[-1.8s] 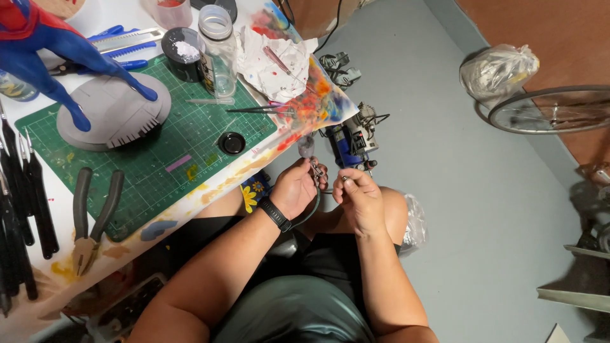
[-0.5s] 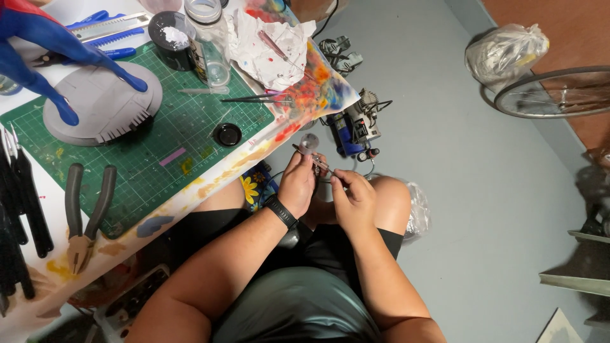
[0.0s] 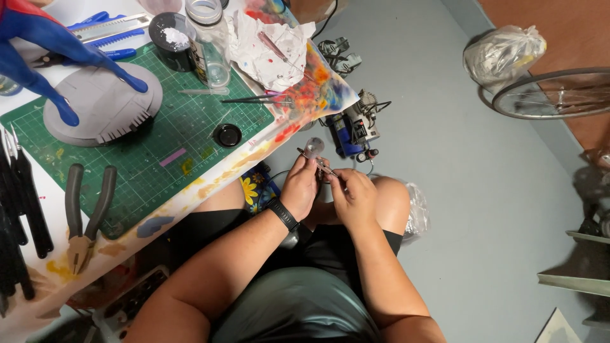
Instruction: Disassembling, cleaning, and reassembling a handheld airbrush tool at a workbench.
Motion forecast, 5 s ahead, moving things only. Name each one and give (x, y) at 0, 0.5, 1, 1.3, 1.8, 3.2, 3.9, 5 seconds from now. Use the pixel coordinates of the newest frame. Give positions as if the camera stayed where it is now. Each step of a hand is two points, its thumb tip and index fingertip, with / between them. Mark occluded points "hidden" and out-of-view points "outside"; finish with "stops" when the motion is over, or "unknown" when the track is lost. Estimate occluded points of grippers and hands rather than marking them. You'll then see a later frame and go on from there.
right hand: (330, 175)/(334, 172) (330, 176)/(333, 176) (330, 176)/(335, 178) (334, 176)/(337, 180) (334, 174)/(339, 181) (322, 179)/(329, 192) (323, 181)/(329, 184) (323, 179)/(327, 179)

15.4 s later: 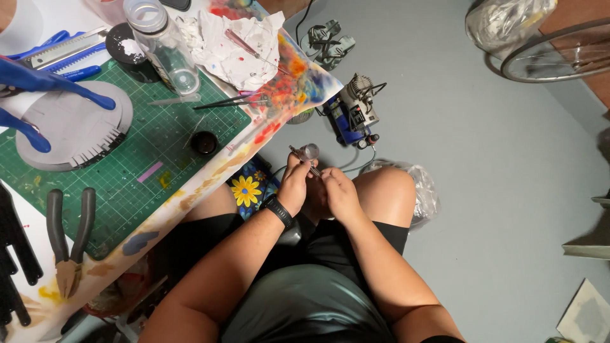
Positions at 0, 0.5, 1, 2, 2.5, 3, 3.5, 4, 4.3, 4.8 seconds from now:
right hand: (323, 175)/(320, 179) (321, 177)/(320, 185) (324, 175)/(318, 181) (316, 178)/(319, 177) (318, 176)/(319, 178) (317, 177)/(320, 177) (319, 176)/(319, 179) (319, 174)/(317, 180) (321, 178)/(318, 181) (334, 163)/(321, 176)

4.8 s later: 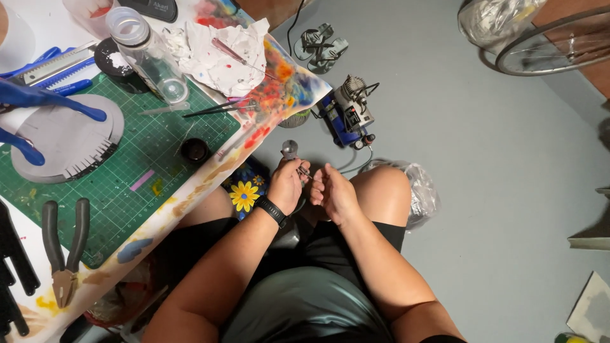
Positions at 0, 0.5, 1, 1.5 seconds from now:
silver airbrush with paint cup: (295, 163) (309, 164) (316, 167) (315, 164)
left hand: (299, 158)/(296, 160) (309, 160)/(313, 160) (313, 165)/(315, 169) (314, 167)/(314, 169)
right hand: (327, 164)/(315, 177) (309, 175)/(312, 159) (317, 176)/(323, 162) (317, 175)/(322, 160)

